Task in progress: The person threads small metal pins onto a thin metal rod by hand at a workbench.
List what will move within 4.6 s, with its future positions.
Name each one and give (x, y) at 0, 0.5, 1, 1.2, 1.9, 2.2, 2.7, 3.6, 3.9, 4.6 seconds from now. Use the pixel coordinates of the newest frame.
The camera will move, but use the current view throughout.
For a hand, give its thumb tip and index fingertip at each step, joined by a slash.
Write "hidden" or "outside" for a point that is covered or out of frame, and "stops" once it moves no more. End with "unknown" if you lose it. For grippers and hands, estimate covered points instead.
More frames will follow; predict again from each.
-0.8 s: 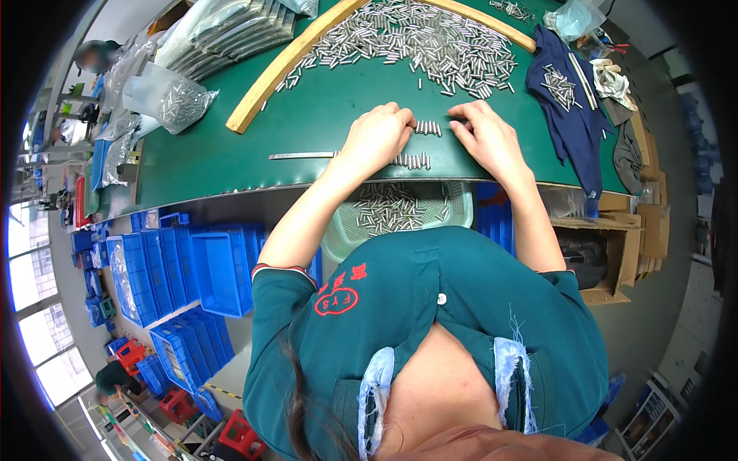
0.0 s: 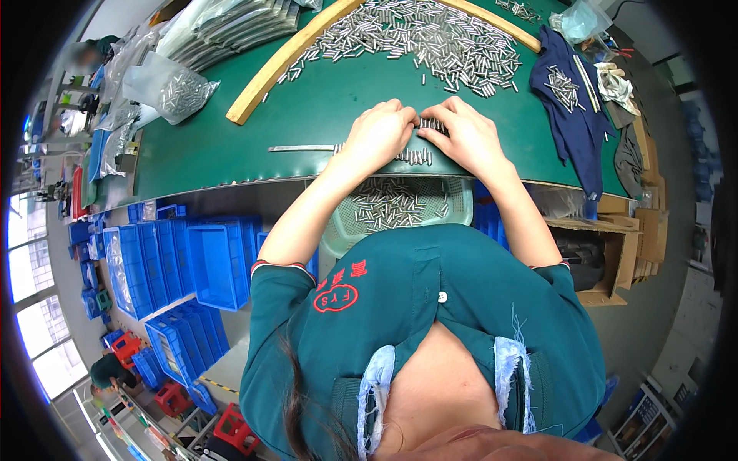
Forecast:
bunch of small metal pins: (431, 124) (454, 154) (447, 157) (448, 157) (444, 179) (434, 179) (420, 179) (417, 196) stops
left hand: (407, 125)/(410, 121) (428, 199)/(434, 198) (440, 211)/(448, 209) (441, 204)/(451, 202) (442, 181)/(452, 189) (431, 185)/(442, 187) (419, 183)/(431, 191) (412, 198)/(420, 203) (406, 199)/(416, 207) (412, 208)/(405, 208)
right hand: (427, 130)/(430, 116) (450, 159)/(449, 144) (441, 170)/(445, 150) (441, 164)/(444, 151) (455, 186)/(441, 159) (448, 189)/(433, 153) (433, 187)/(421, 147) (412, 187)/(408, 184) (419, 176)/(410, 185) (417, 179)/(409, 192)

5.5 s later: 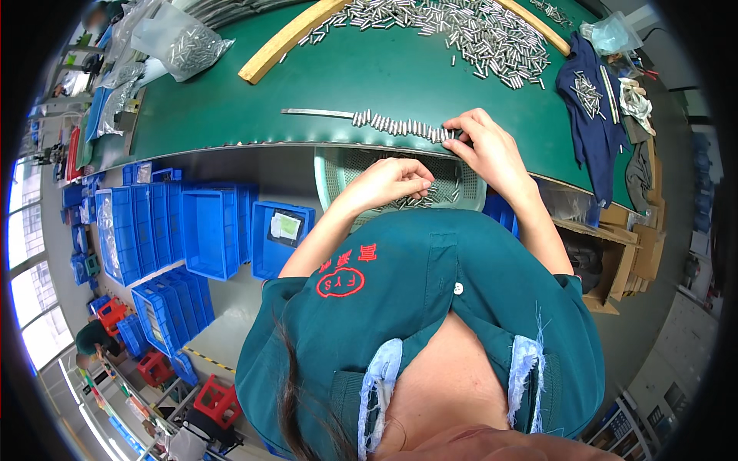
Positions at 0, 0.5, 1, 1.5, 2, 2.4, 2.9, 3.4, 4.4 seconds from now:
bunch of small metal pins: (445, 136) (450, 143) (443, 159) (434, 161) (430, 163) (444, 160) (440, 166) hidden hidden
bunch of small metal pins: (417, 129) (417, 129) (417, 129) (417, 129) (417, 129) (417, 129) (417, 129) (418, 129) (430, 153)
left hand: (426, 184)/(428, 182) (435, 156)/(449, 168) (447, 161)/(455, 171) (439, 167)/(444, 170) (436, 169)/(439, 175) (423, 181)/(431, 180) (397, 155)/(406, 156) (402, 160)/(411, 160) (431, 155)/(444, 162)
right hand: (447, 147)/(449, 126) (442, 149)/(447, 136) (456, 167)/(445, 145) (453, 168)/(442, 135) (436, 164)/(428, 151) (449, 146)/(436, 153) (442, 155)/(427, 158) (431, 143)/(427, 129) (440, 163)/(432, 142)

